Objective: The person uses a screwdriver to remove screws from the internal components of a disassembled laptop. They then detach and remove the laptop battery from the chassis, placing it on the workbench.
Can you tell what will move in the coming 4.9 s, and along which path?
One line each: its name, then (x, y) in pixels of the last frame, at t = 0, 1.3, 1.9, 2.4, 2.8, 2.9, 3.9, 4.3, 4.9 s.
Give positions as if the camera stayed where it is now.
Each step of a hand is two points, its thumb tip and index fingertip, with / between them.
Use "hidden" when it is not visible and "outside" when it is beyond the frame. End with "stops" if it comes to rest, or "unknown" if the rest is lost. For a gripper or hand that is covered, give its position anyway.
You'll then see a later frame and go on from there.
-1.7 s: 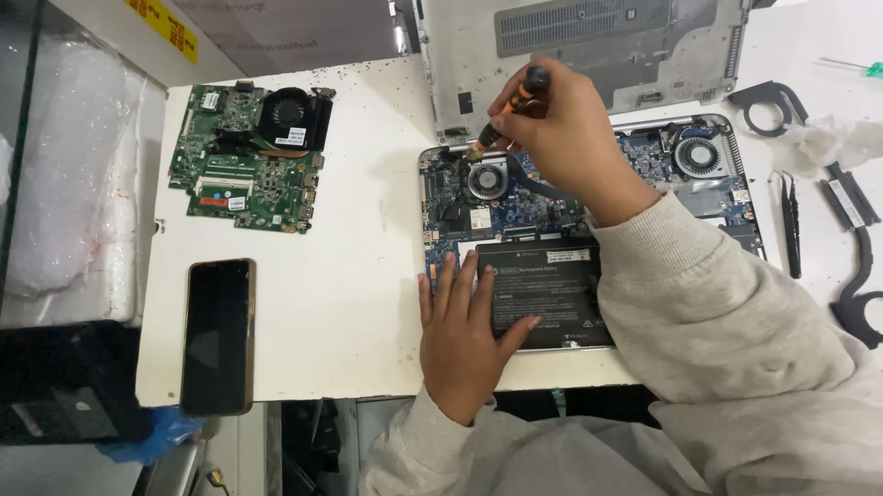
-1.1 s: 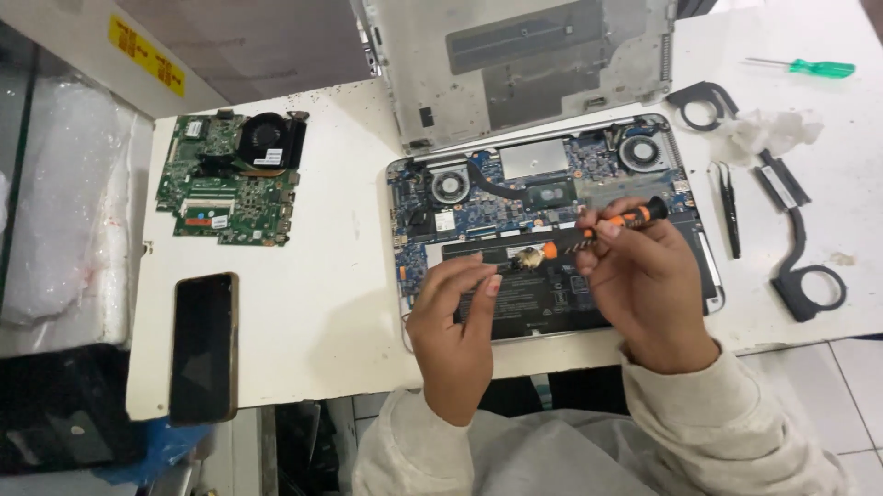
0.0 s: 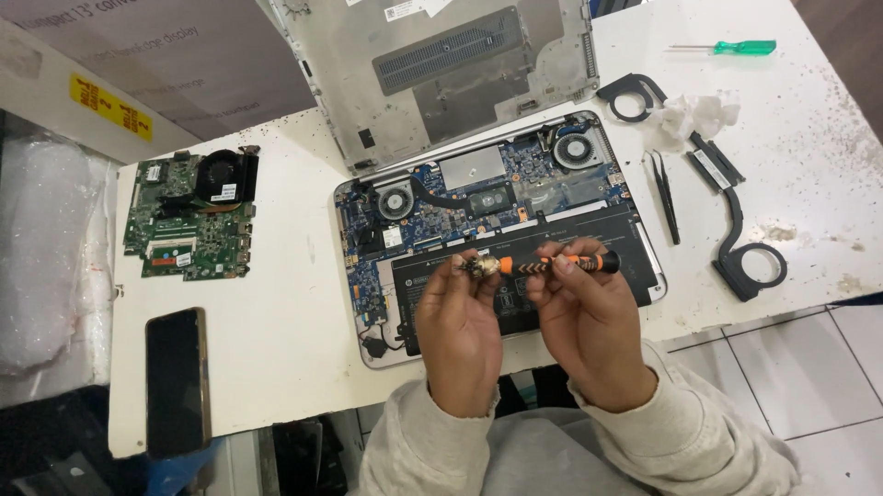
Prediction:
orange and black screwdriver: (544, 263) (736, 166) (695, 163) (688, 163) (680, 155) (676, 154) (683, 151) stops
left hand: (454, 267)/(470, 253) (510, 325)/(483, 286) stops
right hand: (565, 259)/(570, 252) (680, 175)/(720, 157) (650, 170)/(670, 159) (647, 168)/(664, 158) (633, 173)/(649, 164) (633, 175)/(648, 161) (659, 158)/(672, 143) (669, 169)/(675, 145) (670, 162)/(679, 135)

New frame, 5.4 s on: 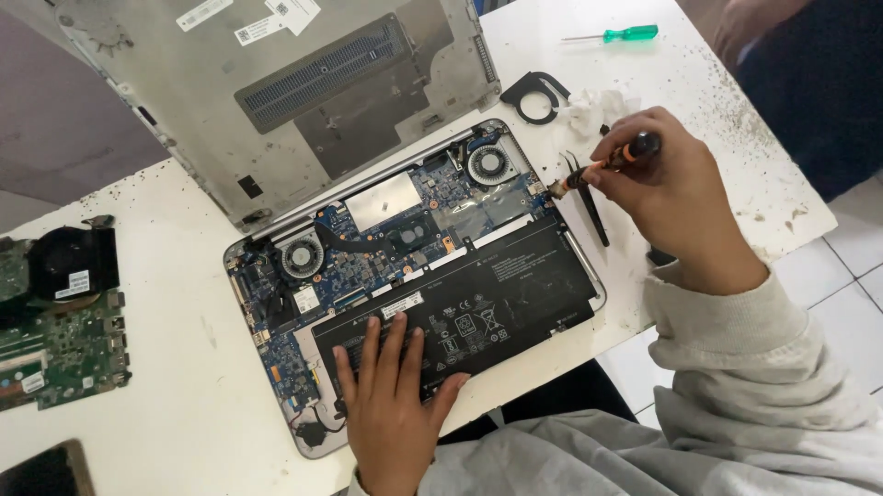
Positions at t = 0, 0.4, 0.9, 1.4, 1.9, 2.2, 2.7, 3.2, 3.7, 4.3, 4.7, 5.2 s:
orange and black screwdriver: (602, 167) (600, 163) (604, 157) (607, 164) (629, 150) (618, 167) (611, 167) (607, 158) (600, 161) stops
right hand: (587, 170)/(600, 157) (589, 169)/(590, 157) (586, 173)/(594, 150) (582, 169)/(598, 149) (599, 161)/(619, 148) (590, 176)/(609, 163) (584, 175)/(601, 162) (583, 166)/(599, 157) (584, 180)/(581, 164) (583, 181)/(591, 156) (572, 171)/(591, 167) (582, 177)/(596, 156)

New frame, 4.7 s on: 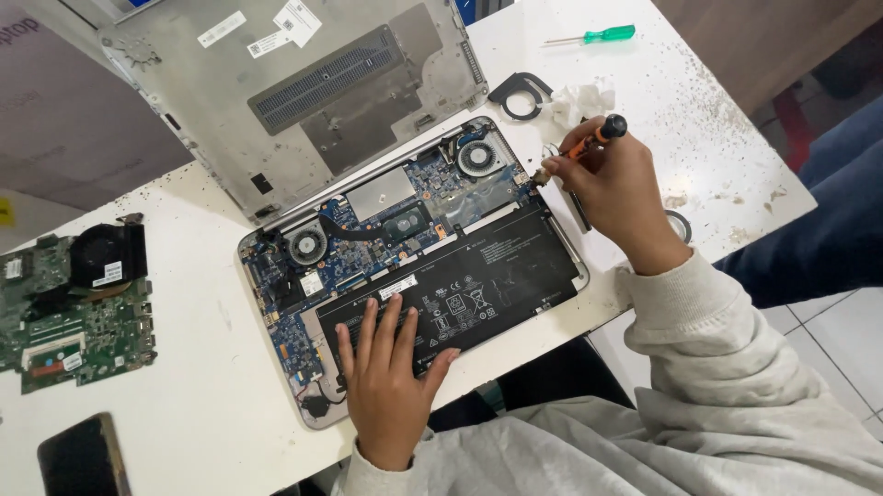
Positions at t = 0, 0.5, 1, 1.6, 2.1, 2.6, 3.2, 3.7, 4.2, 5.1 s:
orange and black screwdriver: (578, 150) (578, 152) (584, 144) (574, 143) (574, 147) (588, 142) (539, 239) (582, 204) (559, 133) (558, 123)
left hand: (457, 348)/(417, 313) (457, 351)/(417, 316) (457, 349)/(417, 314) (455, 347)/(417, 315) (456, 349)/(417, 315) (456, 349)/(417, 314) (461, 296)/(453, 278) (450, 296)/(433, 269) (443, 340)/(427, 320) (442, 340)/(427, 322)
right hand: (549, 159)/(565, 154) (558, 164)/(569, 144) (563, 165)/(566, 143) (557, 164)/(559, 145) (546, 159)/(565, 147) (575, 152)/(586, 136) (537, 235)/(542, 229) (569, 205)/(579, 197) (541, 136)/(550, 134) (537, 126)/(545, 128)

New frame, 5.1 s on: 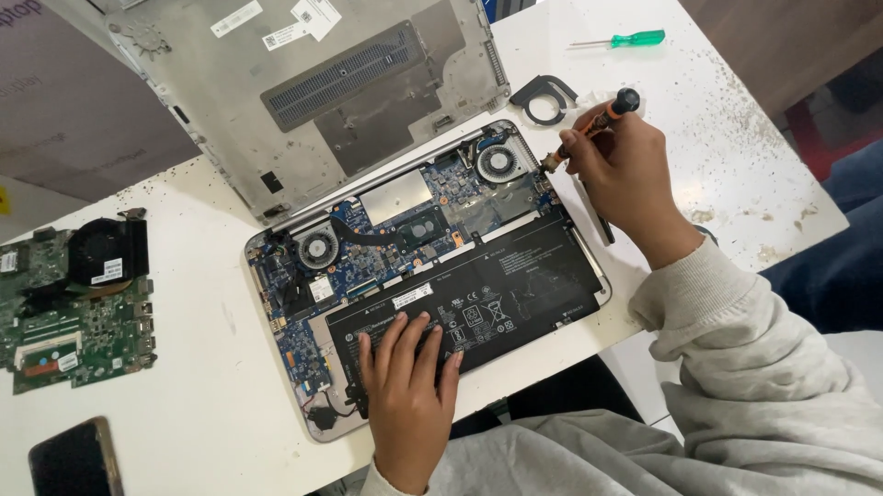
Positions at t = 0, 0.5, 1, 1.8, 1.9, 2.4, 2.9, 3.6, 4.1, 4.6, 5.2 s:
right hand: (566, 133)/(575, 136) (568, 134)/(577, 135) (567, 140)/(558, 138) (571, 139)/(571, 114) (576, 143)/(581, 129) (573, 116)/(600, 108) (586, 128)/(589, 78) (606, 122)/(591, 73) (583, 119)/(597, 87) (597, 127)/(616, 89) (580, 136)/(595, 116)

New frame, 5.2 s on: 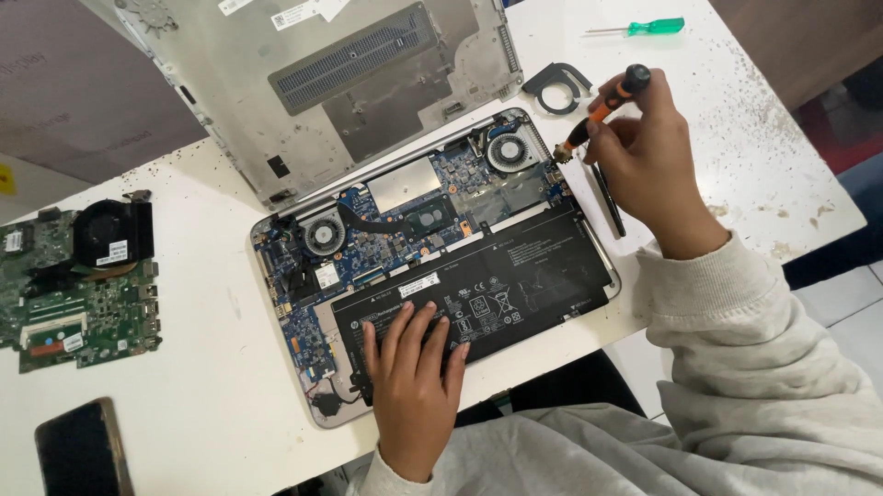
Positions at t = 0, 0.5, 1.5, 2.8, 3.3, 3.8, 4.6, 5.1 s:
orange and black screwdriver: (600, 114) (607, 113) (560, 283) (526, 340) (512, 332) (542, 302) (296, 269) (265, 247)
left hand: (465, 345)/(449, 326) (465, 345)/(448, 326) (483, 348)/(484, 334) (479, 401)/(468, 384) (467, 388)/(456, 359) (424, 379)/(412, 353) (402, 377)/(383, 364) (397, 380)/(381, 364)
right hand: (595, 125)/(612, 105) (601, 128)/(618, 99) (567, 279)/(571, 267) (543, 326)/(536, 309) (534, 315)/(525, 304) (552, 293)/(553, 295) (273, 291)/(290, 282) (250, 267)/(258, 258)

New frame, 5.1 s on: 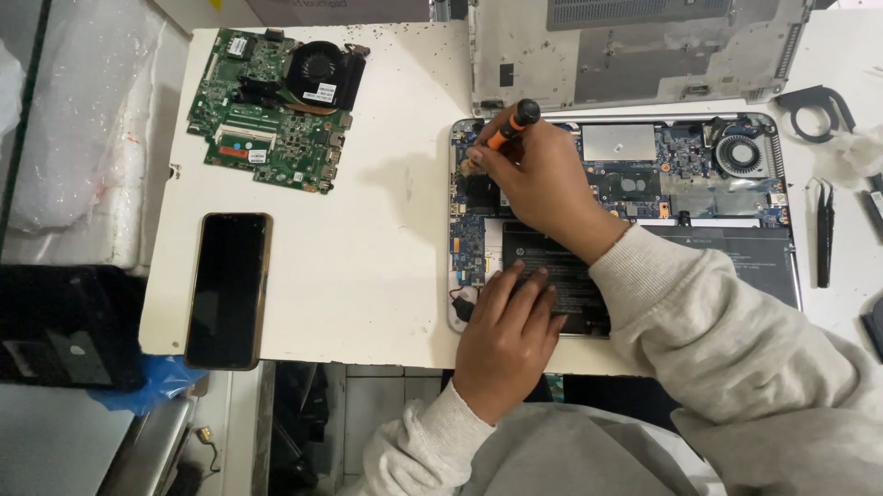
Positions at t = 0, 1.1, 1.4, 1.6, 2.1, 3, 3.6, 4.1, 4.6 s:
orange and black screwdriver: (498, 138) (462, 144) (467, 127) (466, 135) (472, 126) (474, 122) (477, 126) stops
right hand: (475, 151)/(485, 146) (456, 162)/(452, 160) (460, 149)/(452, 153) (469, 149)/(452, 146) (456, 128)/(453, 109) (472, 126)/(457, 97) (462, 126)/(466, 89) (473, 130)/(461, 73) (491, 132)/(470, 62)

